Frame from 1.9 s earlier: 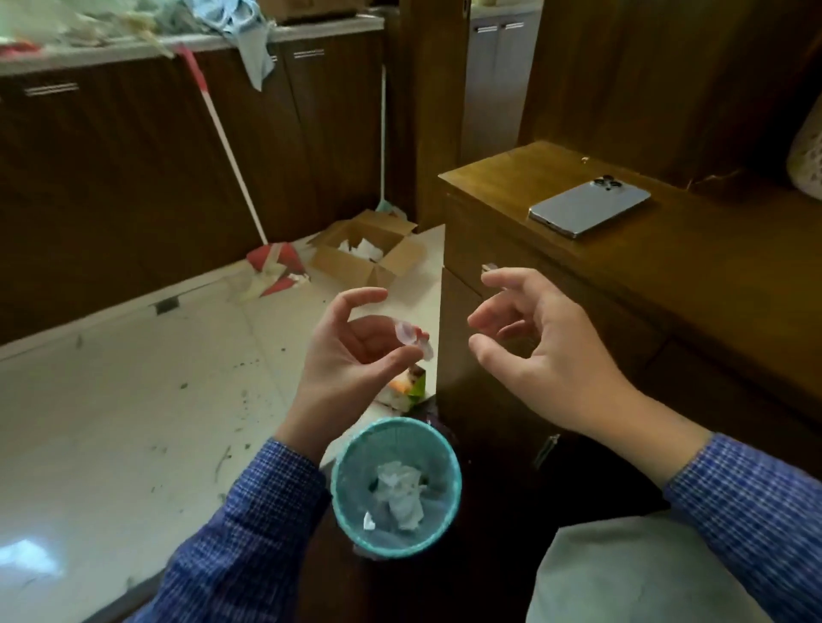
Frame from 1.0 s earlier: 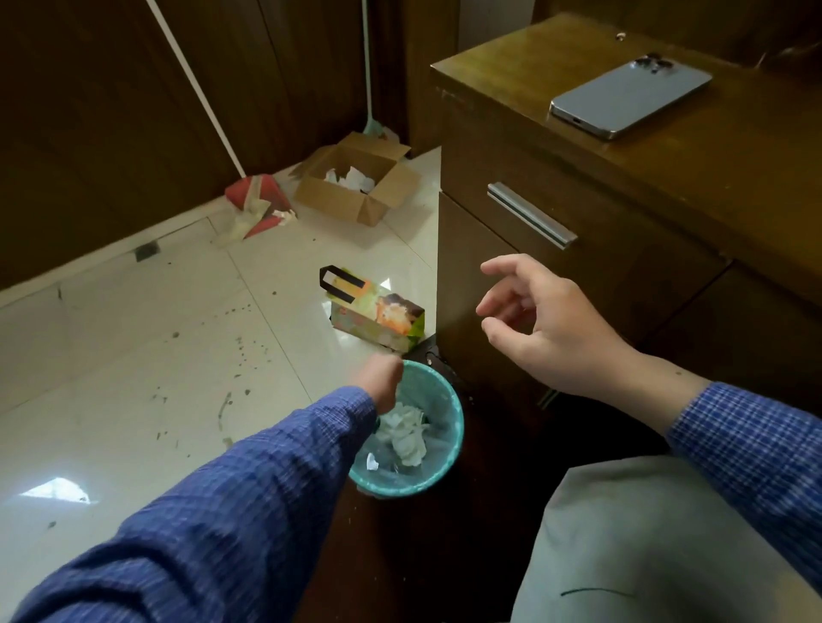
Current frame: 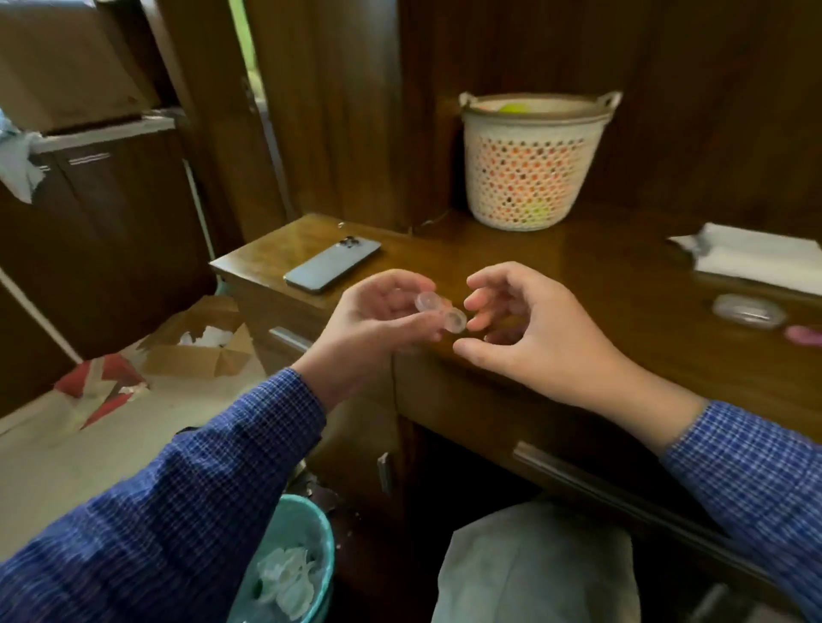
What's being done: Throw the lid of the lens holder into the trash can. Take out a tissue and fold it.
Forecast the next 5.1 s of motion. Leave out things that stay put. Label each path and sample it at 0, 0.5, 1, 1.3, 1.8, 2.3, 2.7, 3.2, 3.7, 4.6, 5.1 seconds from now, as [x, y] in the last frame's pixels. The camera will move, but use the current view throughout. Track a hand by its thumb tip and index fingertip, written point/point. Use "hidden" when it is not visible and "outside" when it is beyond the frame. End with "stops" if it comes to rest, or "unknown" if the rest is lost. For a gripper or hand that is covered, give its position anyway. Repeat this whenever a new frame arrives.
clear two-well contact lens holder: [442, 312] [805, 325] [788, 361] [784, 361] [788, 368] stops
white tissue sheet: [760, 247] [760, 247] [760, 247] [760, 247] [760, 247] [760, 247] [755, 247] [756, 246] [770, 235] [796, 211] [770, 186]
left hand: [439, 314]/[437, 288] [796, 336]/[785, 308] [776, 366]/[788, 322] [774, 368]/[789, 319] [767, 283]/[757, 260] [747, 232]/[753, 226] [733, 256]/[744, 247] [736, 244]/[738, 246] [768, 232]/[756, 232] [773, 165]/[792, 158] [753, 142]/[751, 129]
right hand: [448, 342]/[461, 283] [804, 339]/outside [792, 368]/[800, 315] [793, 373]/[791, 324] outside [813, 233]/[808, 232] [780, 262]/[774, 251] [784, 259]/[779, 259] [816, 217]/[809, 217] outside [788, 220]/outside

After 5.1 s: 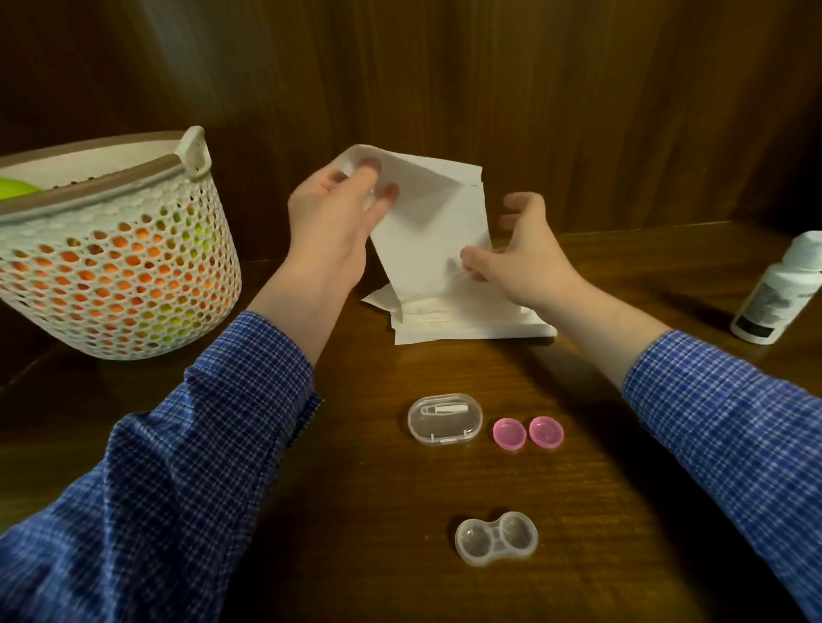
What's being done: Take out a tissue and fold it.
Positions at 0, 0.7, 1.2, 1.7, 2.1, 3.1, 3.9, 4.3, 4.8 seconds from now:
white tissue sheet: [428, 218] [357, 159] [376, 117] hidden hidden [485, 396] [498, 482] [500, 511] [483, 437]
left hand: [381, 172]/[371, 157] [303, 124]/[283, 117] outside/[366, 10] unknown
right hand: [461, 254]/[502, 195] [482, 275]/[505, 234] [413, 289]/[481, 139] unknown

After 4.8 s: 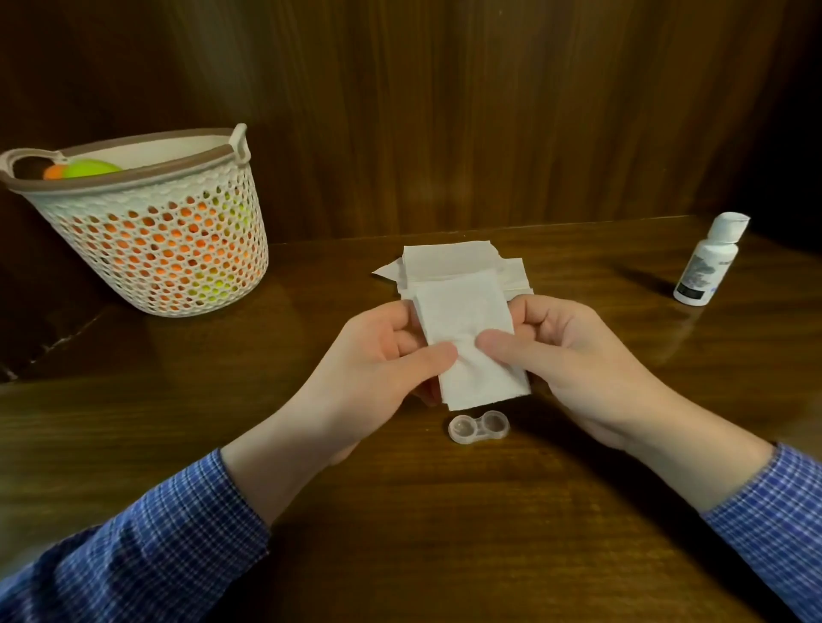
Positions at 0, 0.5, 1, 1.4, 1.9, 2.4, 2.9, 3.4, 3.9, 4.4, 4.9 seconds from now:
white tissue sheet: [470, 340] [481, 357] [473, 368] [484, 378] [489, 397] [450, 343] [447, 350] [452, 352] [457, 346] [466, 351] [484, 353]
left hand: [449, 343]/[454, 309] [433, 346]/[460, 341] [463, 356]/[476, 345] [474, 350]/[494, 398] [482, 364]/[492, 417] [439, 314]/[474, 358] [444, 318]/[469, 354] [445, 315]/[475, 358] [446, 325]/[466, 354] [450, 340]/[475, 342] [461, 342]/[479, 341]
right hand: [482, 334]/[490, 352] [502, 345]/[491, 348] [478, 338]/[468, 358] [491, 330]/[471, 324] [486, 326]/[465, 323] [482, 332]/[484, 333] [468, 358]/[459, 363] [465, 356]/[468, 357] [469, 353]/[472, 349] [479, 352]/[481, 350] [491, 347]/[470, 337]

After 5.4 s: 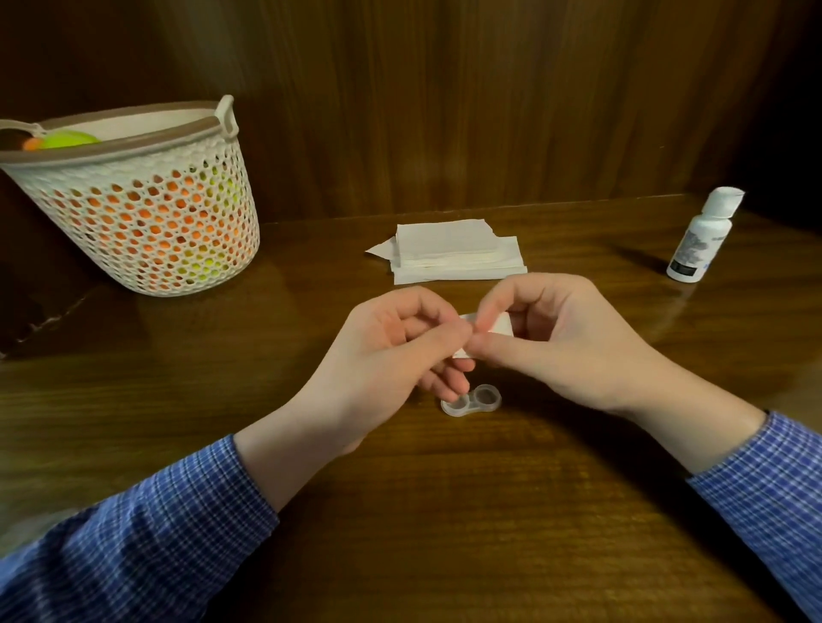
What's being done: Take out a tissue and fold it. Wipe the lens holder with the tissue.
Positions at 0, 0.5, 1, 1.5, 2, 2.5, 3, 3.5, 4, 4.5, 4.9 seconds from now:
clear two-well contact lens holder: [471, 401] [471, 401] [467, 401] [463, 391] [473, 337] [475, 355] [473, 357] [497, 351] [482, 349] [474, 361] [489, 358]
white tissue sheet: [485, 333] [518, 333] [513, 400] [509, 395] [523, 340] [505, 376] [506, 362] [513, 352] [515, 360] [508, 383] [511, 363]
left hand: [465, 334]/[467, 333] [475, 393]/[470, 346] [473, 411]/[475, 402] [472, 405]/[476, 390] [470, 355]/[490, 362] [471, 360]/[492, 382] [472, 376]/[486, 369] [481, 362]/[502, 334] [479, 355]/[503, 369] [479, 376]/[492, 391] [486, 381]/[494, 368]
right hand: [467, 339]/[470, 332] [503, 345]/[488, 337] [498, 409]/[472, 399] [482, 412]/[470, 412] [503, 352]/[484, 339] [491, 374]/[471, 361] [485, 377]/[474, 395] [505, 353]/[470, 340] [505, 360]/[479, 340] [494, 386]/[462, 381] [498, 383]/[480, 389]

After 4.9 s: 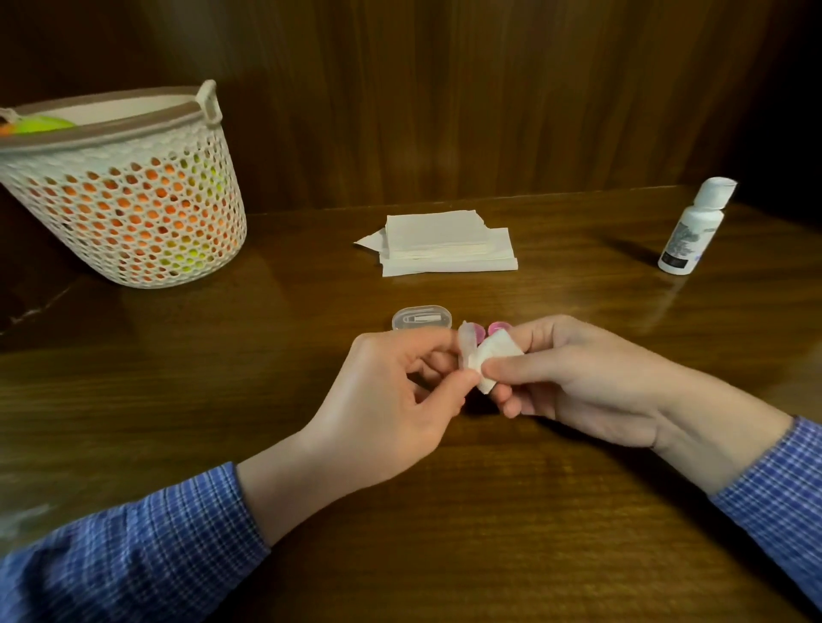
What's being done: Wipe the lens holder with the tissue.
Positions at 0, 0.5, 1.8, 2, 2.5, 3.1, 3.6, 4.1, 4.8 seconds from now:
clear two-well contact lens holder: [469, 351] [454, 326] [458, 332] [461, 342] [458, 345] [452, 331] [462, 335] [455, 379] [451, 324]
white tissue sheet: [496, 356] [500, 339] [503, 341] [497, 367] [493, 349] [501, 330] [496, 345] [504, 353] [488, 327]
left hand: [470, 374]/[479, 361] [452, 335]/[475, 355] [462, 339]/[489, 352] [460, 348]/[483, 362] [461, 362]/[470, 364] [455, 339]/[476, 351] [472, 359]/[478, 363] [463, 371]/[470, 410] [452, 341]/[463, 318]
right hand: [482, 377]/[465, 383] [488, 338]/[465, 323] [489, 344]/[466, 331] [478, 361]/[455, 350] [473, 370]/[462, 378] [486, 343]/[463, 328] [486, 357]/[462, 350] [487, 361]/[460, 352] [483, 332]/[455, 328]

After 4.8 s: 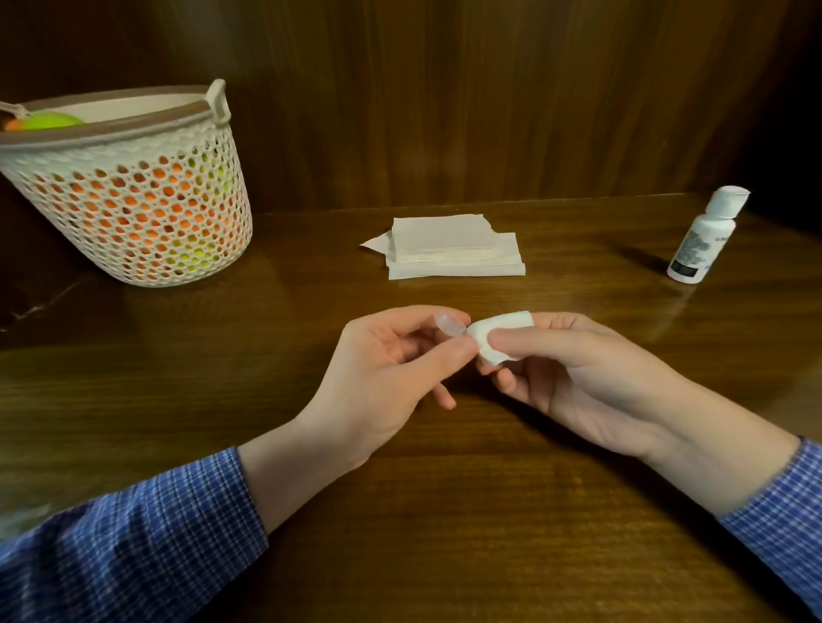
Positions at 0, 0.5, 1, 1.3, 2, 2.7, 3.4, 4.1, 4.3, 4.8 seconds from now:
clear two-well contact lens holder: [460, 330] [464, 336] [461, 339] [465, 349] [462, 342] [465, 372] [491, 368] [471, 371] [466, 373] [461, 355]
white tissue sheet: [498, 334] [516, 341] [506, 353] [505, 371] [531, 310] [504, 391] [512, 356] [506, 380] [501, 393] [497, 366]
left hand: [462, 348]/[472, 324] [461, 343]/[484, 339] [460, 354]/[483, 344] [463, 367]/[483, 361] [466, 351]/[491, 360] [471, 377]/[493, 395] [476, 376]/[490, 339] [475, 363]/[498, 385] [471, 365]/[489, 385] [468, 359]/[479, 376]
right hand: [494, 339]/[464, 334] [498, 350]/[477, 332] [488, 359]/[469, 343] [478, 383]/[458, 364] [531, 330]/[499, 326] [490, 395]/[458, 388] [504, 373]/[472, 359] [492, 375]/[469, 362] [483, 386]/[457, 374] [480, 379]/[458, 386]

